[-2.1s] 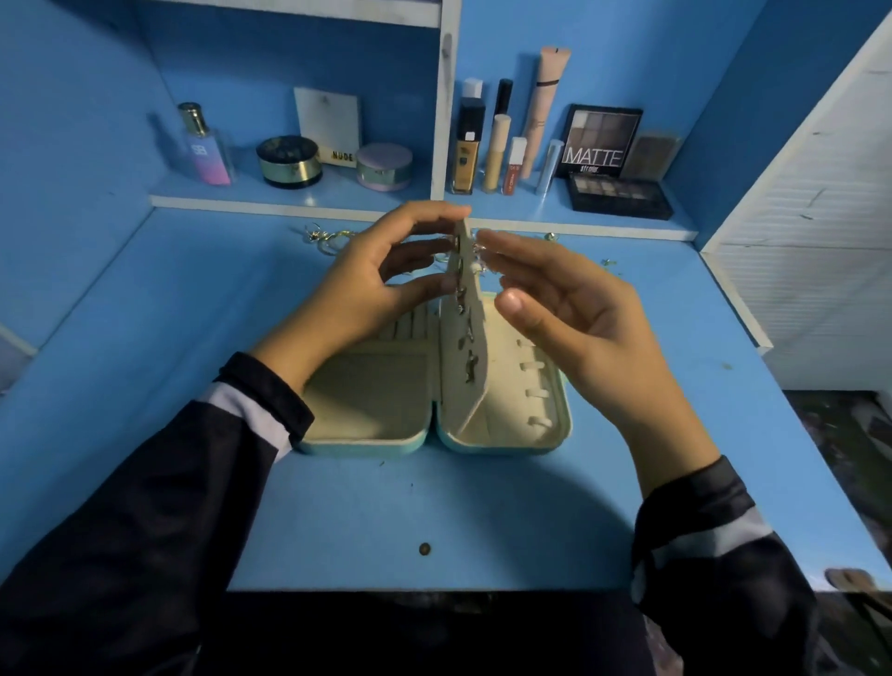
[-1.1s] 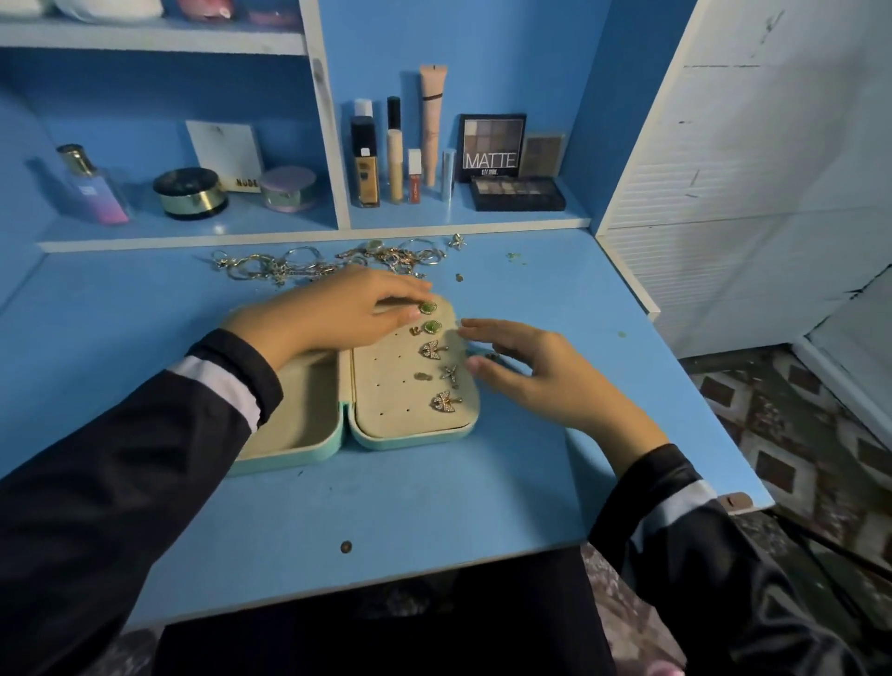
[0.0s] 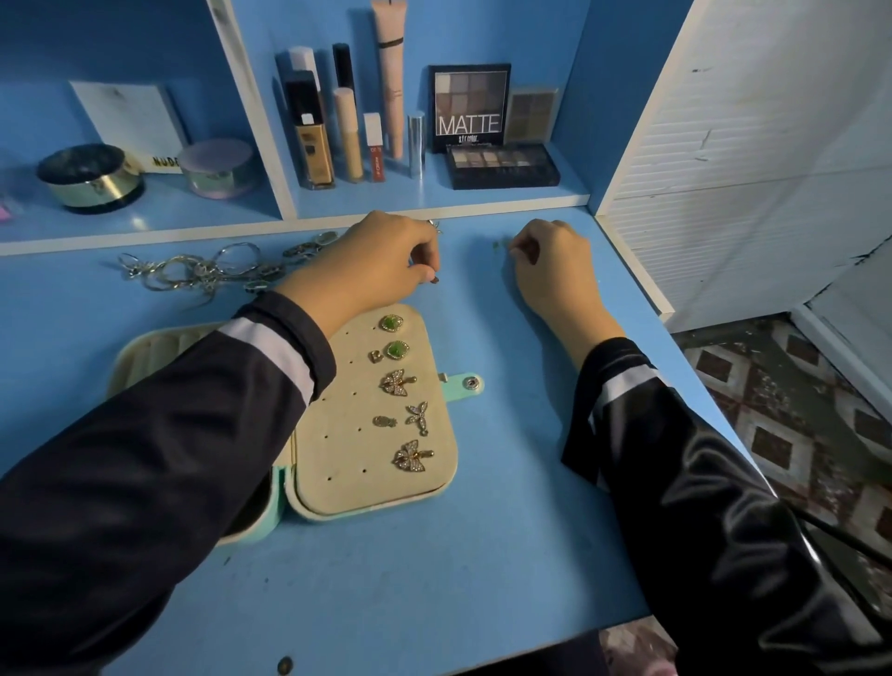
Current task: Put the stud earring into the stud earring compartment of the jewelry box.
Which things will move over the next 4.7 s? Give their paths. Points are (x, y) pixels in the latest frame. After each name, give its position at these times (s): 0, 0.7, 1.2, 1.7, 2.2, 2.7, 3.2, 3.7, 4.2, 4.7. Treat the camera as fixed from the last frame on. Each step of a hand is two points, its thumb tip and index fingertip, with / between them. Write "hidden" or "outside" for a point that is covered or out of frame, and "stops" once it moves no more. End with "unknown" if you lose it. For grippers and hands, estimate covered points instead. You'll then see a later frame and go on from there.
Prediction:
beige hinged earring panel of the jewelry box: (371, 411) (371, 411) (371, 411) (368, 401) (364, 396) (363, 395) (362, 393) (356, 389) (332, 381) (278, 377)
left hand: (427, 266)/(431, 268) (379, 294)/(389, 284) (350, 312)/(351, 303) (344, 309)/(352, 303) (350, 312)/(360, 307) (353, 309)/(360, 304) (353, 301)/(360, 285) (348, 299)/(358, 259) (320, 294)/(316, 241) (267, 293)/(256, 240)
right hand: (526, 249)/(520, 250) (469, 281)/(468, 286) (412, 307)/(416, 313) (413, 289)/(416, 298) (405, 286)/(408, 292) (405, 284)/(410, 290) (406, 284)/(410, 290) (411, 278)/(409, 283) (410, 281)/(406, 280) (314, 267)/(311, 257)

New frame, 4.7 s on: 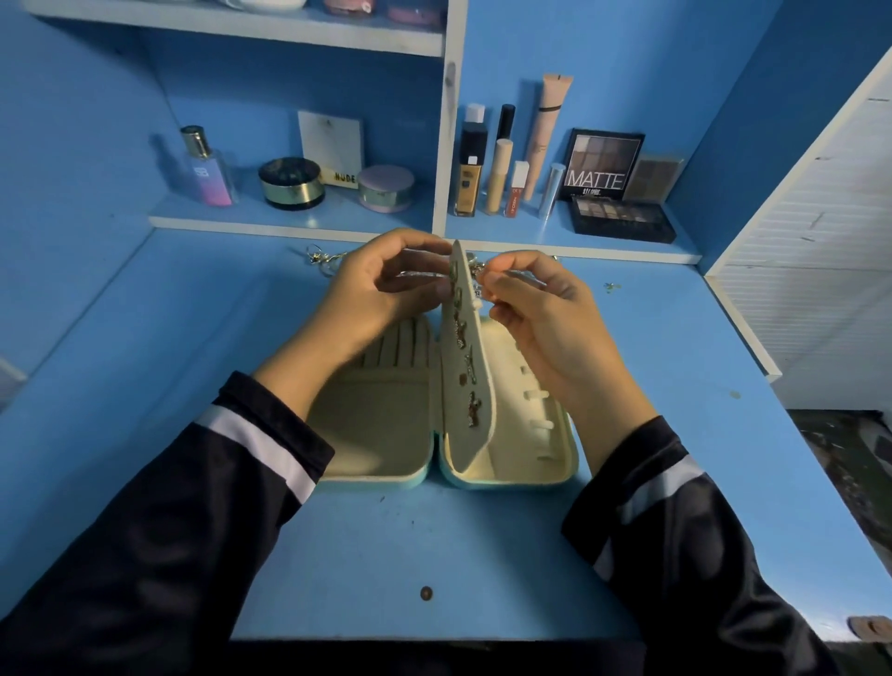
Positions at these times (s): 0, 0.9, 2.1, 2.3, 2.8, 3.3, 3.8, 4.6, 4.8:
left hand: (451, 291)/(452, 250) (434, 290)/(434, 251) (434, 285)/(437, 250) (435, 284)/(436, 250) (438, 283)/(436, 250) (438, 283)/(436, 250) (437, 284)/(435, 251) (439, 283)/(437, 250) (446, 285)/(443, 250)
right hand: (486, 278)/(491, 269) (464, 285)/(465, 274) (463, 289)/(452, 283) (462, 286)/(453, 282) (459, 286)/(452, 280) (454, 286)/(453, 278) (453, 289)/(449, 281) (454, 288)/(450, 277) (472, 279)/(467, 263)

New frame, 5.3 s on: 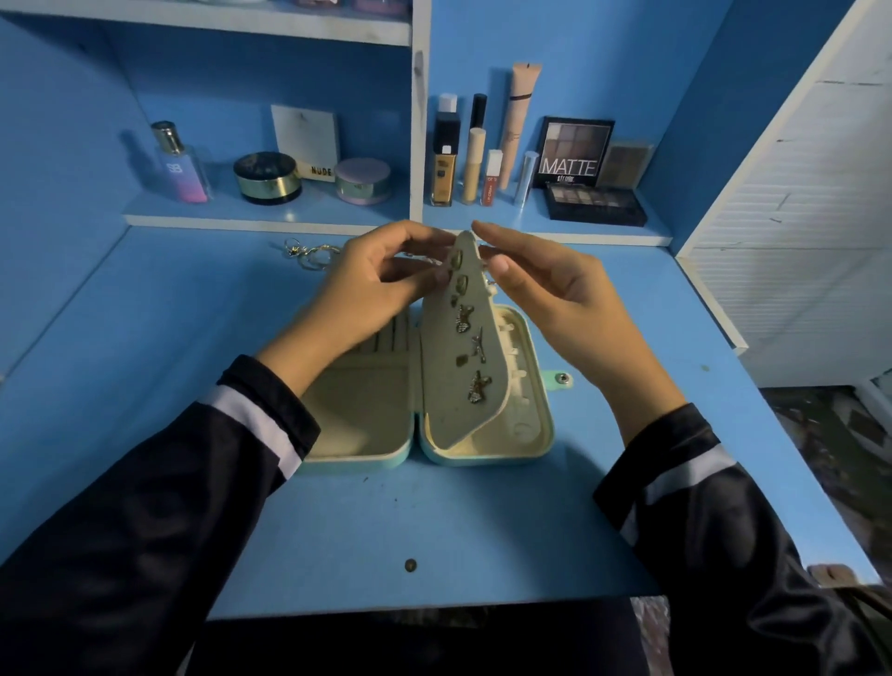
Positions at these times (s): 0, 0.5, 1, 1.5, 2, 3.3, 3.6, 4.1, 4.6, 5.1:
beige hinged earring panel of the jewelry box: (463, 342) (491, 367) (488, 383) stops
silver starfish stud earring: (529, 250) (529, 250) (529, 250) (529, 250) (529, 250) (544, 258) (547, 254) (553, 247) (548, 248) (543, 246)
left hand: (456, 271)/(459, 236) (480, 296)/(500, 266) (483, 312)/(495, 294) (497, 294)/(511, 290) (524, 247)/(530, 246) (542, 248)/(547, 248) (546, 248)/(547, 246) (549, 243)/(559, 238) (547, 241)/(556, 238) (539, 240)/(548, 238)
right hand: (490, 263)/(476, 229) (538, 312)/(527, 279) (536, 337)/(521, 308) (553, 320)/(544, 300) (611, 272)/(602, 265) (604, 271)/(597, 263) (605, 271)/(599, 262) (604, 267)/(594, 261) (604, 266)/(587, 262) (595, 270)/(583, 267)

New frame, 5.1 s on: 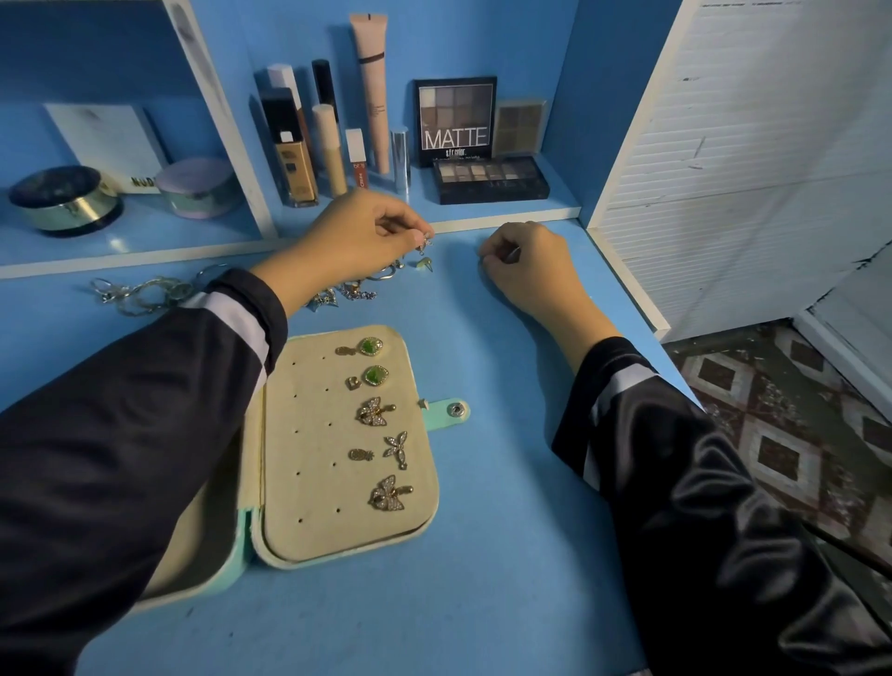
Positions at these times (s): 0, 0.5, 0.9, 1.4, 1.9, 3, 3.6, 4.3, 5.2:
beige hinged earring panel of the jewelry box: (346, 445) (346, 445) (346, 445) (346, 445) (346, 445) (346, 445) (346, 445) (343, 424) (345, 419)
silver starfish stud earring: (425, 241) (422, 244) (422, 248) hidden hidden (310, 354) (308, 358) (300, 354) (311, 345)
left hand: (418, 236)/(430, 230) (413, 245)/(424, 237) (413, 247)/(425, 242) (411, 251)/(421, 245) (397, 256)/(407, 254) (300, 353)/(305, 347) (297, 352)/(307, 349) (295, 345)/(306, 346) (300, 338)/(310, 316)
right hand: (494, 260)/(481, 257) (490, 255)/(476, 256) (501, 245)/(487, 246) (489, 256)/(472, 249) (486, 253)/(466, 254) (415, 326)/(404, 326) (408, 328)/(400, 341) (385, 311)/(378, 314) (381, 309)/(377, 310)

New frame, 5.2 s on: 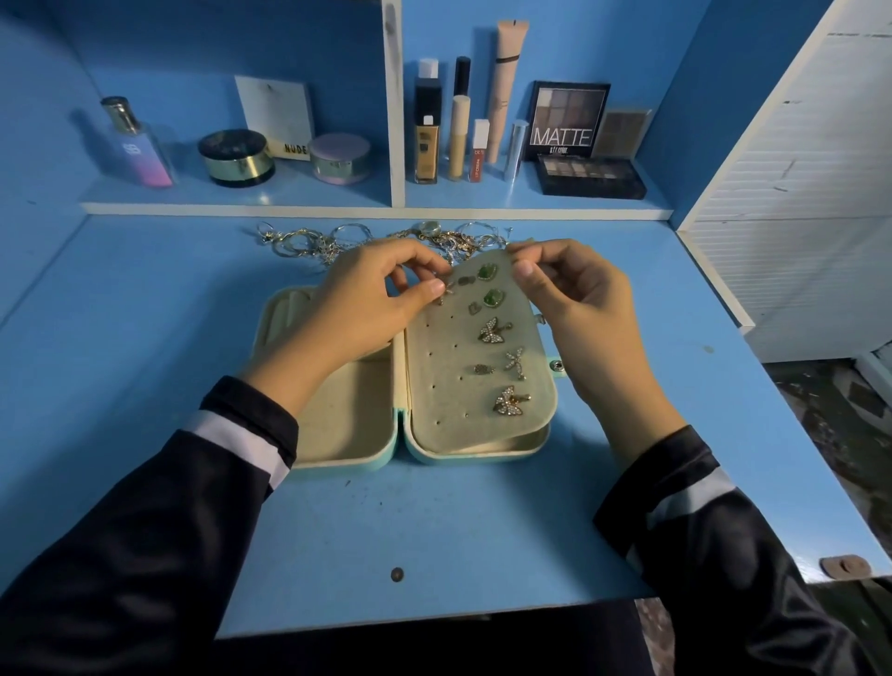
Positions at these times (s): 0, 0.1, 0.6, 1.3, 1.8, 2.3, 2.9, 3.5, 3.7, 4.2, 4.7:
beige hinged earring panel of the jewelry box: (478, 353) (478, 352) (463, 335) (436, 328) (426, 327) (422, 324) (421, 323) (423, 323) (422, 323) (420, 324) (436, 328)
silver starfish stud earring: (445, 293) (445, 292) (436, 279) (416, 274) hidden hidden hidden hidden hidden hidden hidden
left hand: (439, 285)/(450, 268) (437, 283)/(448, 265) (429, 282)/(440, 244) (407, 273)/(406, 236) (399, 274)/(395, 239) (394, 273)/(390, 240) (391, 276)/(390, 243) (392, 274)/(389, 241) (392, 274)/(390, 240) (397, 270)/(391, 238) (408, 275)/(408, 241)
right hand: (519, 266)/(514, 267) (518, 265)/(514, 264) (500, 245)/(495, 246) (453, 264)/(451, 253) (435, 273)/(426, 267) (428, 279)/(421, 266) (427, 278)/(420, 271) (425, 274)/(421, 268) (422, 274)/(419, 271) (419, 274)/(413, 267) (460, 249)/(449, 232)

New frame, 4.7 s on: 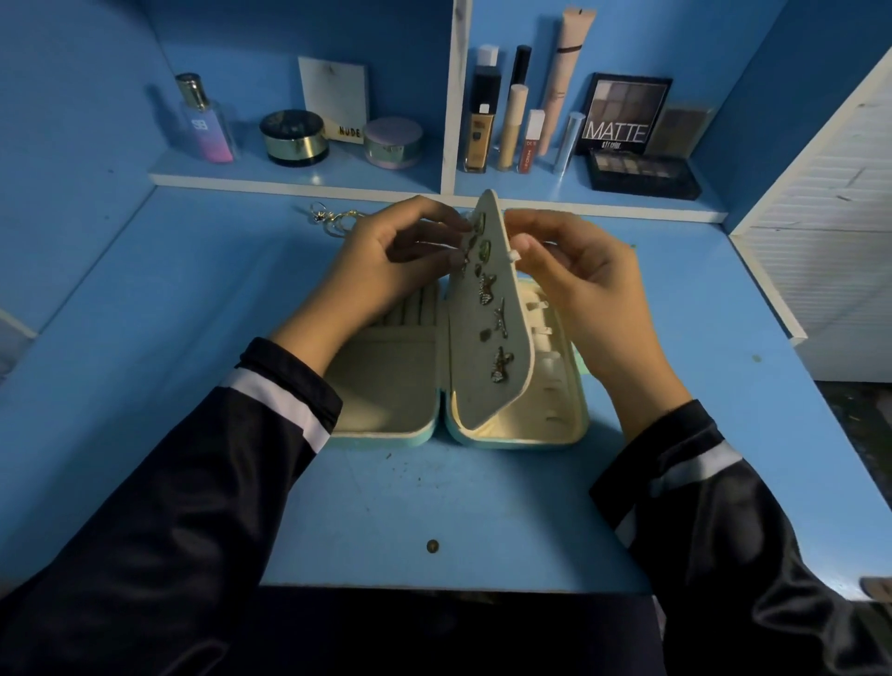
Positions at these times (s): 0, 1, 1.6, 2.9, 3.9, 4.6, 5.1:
beige hinged earring panel of the jewelry box: (488, 314) (519, 359) (518, 361) (518, 361) (518, 361) (518, 361) (521, 346)
small fishtail-shaped stud earring: (572, 238) (572, 238) (572, 238) (582, 235) (544, 300) (500, 381) (488, 395)
left hand: (460, 261)/(463, 227) (497, 287)/(516, 264) (513, 261)/(529, 254) (581, 226)/(581, 228) (537, 317)/(542, 294) (489, 384)/(509, 367) (478, 389)/(501, 382)
right hand: (516, 238)/(506, 221) (566, 306)/(556, 274) (592, 293)/(583, 274) (639, 247)/(630, 245) (613, 306)/(606, 315) (595, 393)/(595, 396) (607, 374)/(598, 380)

